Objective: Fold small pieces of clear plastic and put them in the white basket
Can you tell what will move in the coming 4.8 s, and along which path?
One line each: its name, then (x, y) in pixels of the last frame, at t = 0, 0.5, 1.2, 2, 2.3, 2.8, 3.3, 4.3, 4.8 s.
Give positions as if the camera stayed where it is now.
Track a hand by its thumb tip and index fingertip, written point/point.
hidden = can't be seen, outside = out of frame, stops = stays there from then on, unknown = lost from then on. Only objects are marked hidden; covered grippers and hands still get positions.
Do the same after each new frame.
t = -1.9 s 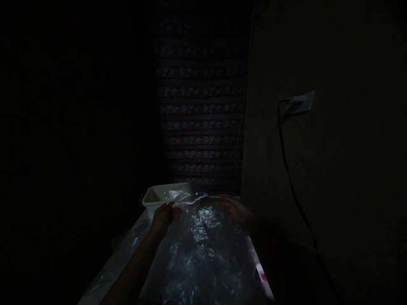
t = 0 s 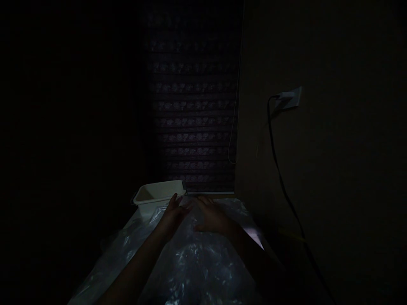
small clear plastic piece: (189, 210) (195, 197) (199, 210) (191, 220) (191, 218) (190, 219) (188, 219) stops
left hand: (186, 210)/(178, 191) (179, 202)/(171, 190) (179, 207)/(181, 207) (174, 215)/(176, 216) (174, 215)/(176, 215) (174, 215)/(175, 213) (172, 213)/(173, 215) (172, 209)/(171, 215) (167, 210)/(166, 217)
right hand: (198, 228)/(193, 199) (210, 189)/(208, 192) (210, 199)/(213, 204) (203, 214)/(201, 214) (203, 207)/(203, 208) (201, 213)/(199, 212) (199, 214)/(198, 215) (203, 207)/(203, 212) (202, 209)/(204, 212)

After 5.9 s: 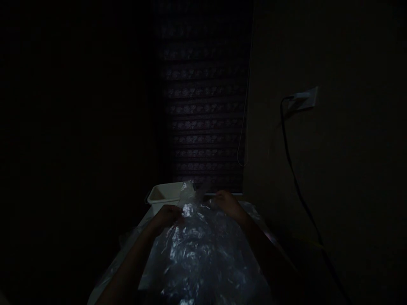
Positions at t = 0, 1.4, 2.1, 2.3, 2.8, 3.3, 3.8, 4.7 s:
small clear plastic piece: (196, 206) (197, 219) (197, 220) (197, 219) (197, 220) (198, 221) (199, 217) (196, 227)
left hand: (183, 212)/(183, 217) (186, 219)/(188, 218) (186, 223)/(188, 219) (186, 220)/(188, 220) (188, 229)/(190, 225) (187, 220)/(192, 214) (192, 221)/(192, 203) (174, 230)/(177, 213)

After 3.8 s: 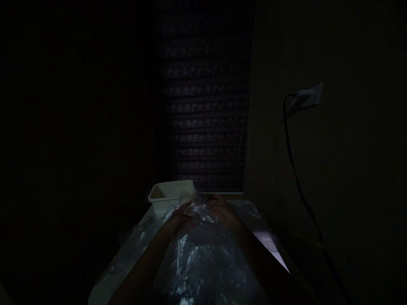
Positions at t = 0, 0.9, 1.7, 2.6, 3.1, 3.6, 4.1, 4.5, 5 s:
small clear plastic piece: (200, 215) (196, 226) (195, 228) (194, 231) (193, 232) (193, 232) (193, 228) (195, 228) (197, 230)
left hand: (192, 219)/(192, 202) (175, 228)/(177, 211) (174, 244)/(181, 236) (179, 245)/(181, 243) (179, 229)/(180, 239) (176, 230)/(173, 239) (179, 234)/(174, 226) (183, 236)/(174, 225) (183, 251)/(174, 225)
right hand: (212, 206)/(214, 195) (219, 230)/(208, 221) (217, 233)/(209, 224) (209, 232)/(206, 231) (209, 224)/(210, 230) (212, 224)/(212, 222) (208, 222)/(210, 213) (214, 220)/(213, 211) (218, 226)/(215, 211)

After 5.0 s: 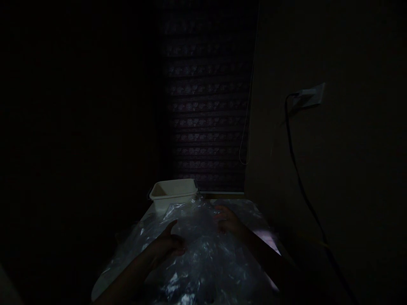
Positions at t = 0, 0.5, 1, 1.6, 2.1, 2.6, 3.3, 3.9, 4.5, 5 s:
small clear plastic piece: (198, 227) (198, 227) (200, 227) (206, 232) (207, 216) (207, 220) (203, 203) (198, 231) (209, 233) (208, 211)
left hand: (184, 247)/(175, 222) (183, 240)/(176, 220) (187, 235)/(184, 221) (208, 250)/(209, 244) (199, 235)/(209, 232) (188, 213)/(198, 215) (187, 212)/(193, 217) (191, 221)/(194, 221) (206, 243)/(207, 237) (186, 204)/(205, 209)
right hand: (219, 224)/(216, 209) (217, 222)/(217, 207) (221, 213)/(220, 210) (211, 224)/(212, 226) (213, 204)/(207, 202) (218, 211)/(213, 209) (205, 207)/(200, 206) (207, 231)/(206, 240) (211, 224)/(210, 229) (213, 204)/(210, 202)

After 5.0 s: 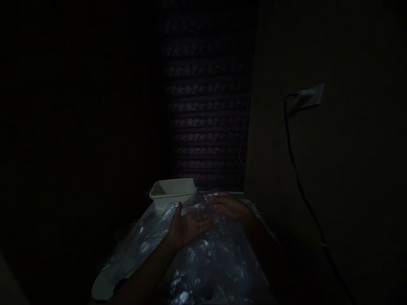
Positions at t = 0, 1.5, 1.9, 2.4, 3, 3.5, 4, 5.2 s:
small clear plastic piece: (207, 210) (205, 203) (204, 206) (205, 199) (202, 200) (202, 201) (202, 201) (202, 205)
left hand: (185, 203)/(204, 208) (190, 204)/(193, 200) (189, 203)/(191, 202) (199, 205)/(200, 186) (196, 190)/(197, 192) (197, 188)/(198, 188) (194, 188)/(194, 190) (199, 200)/(200, 206)
right hand: (212, 203)/(209, 200) (218, 202)/(215, 198) (218, 202)/(217, 200) (218, 193)/(215, 190) (209, 194)/(209, 190) (209, 189)/(208, 192) (212, 187)/(210, 191) (204, 201)/(204, 205)

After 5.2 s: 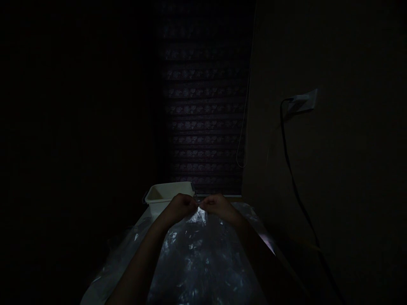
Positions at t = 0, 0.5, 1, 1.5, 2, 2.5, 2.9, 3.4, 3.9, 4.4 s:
small clear plastic piece: (199, 211) (196, 209) (197, 209) (186, 197) (198, 209) (192, 203) (190, 201) (197, 209) stops
left hand: (196, 206)/(197, 211) (191, 199)/(193, 202) (194, 199)/(196, 202) (177, 185)/(177, 184) (192, 198)/(195, 200) (186, 191)/(187, 193) (181, 189)/(181, 190) (195, 200)/(198, 203) (193, 201)/(196, 203) (190, 199)/(193, 202)
right hand: (201, 207)/(201, 210) (200, 209)/(202, 214) (199, 206)/(201, 212) (203, 207)/(203, 210) (202, 204)/(200, 206) (201, 208)/(203, 213) (207, 208)/(207, 212) (199, 200)/(197, 201) (207, 196)/(206, 197) (208, 196)/(207, 197)

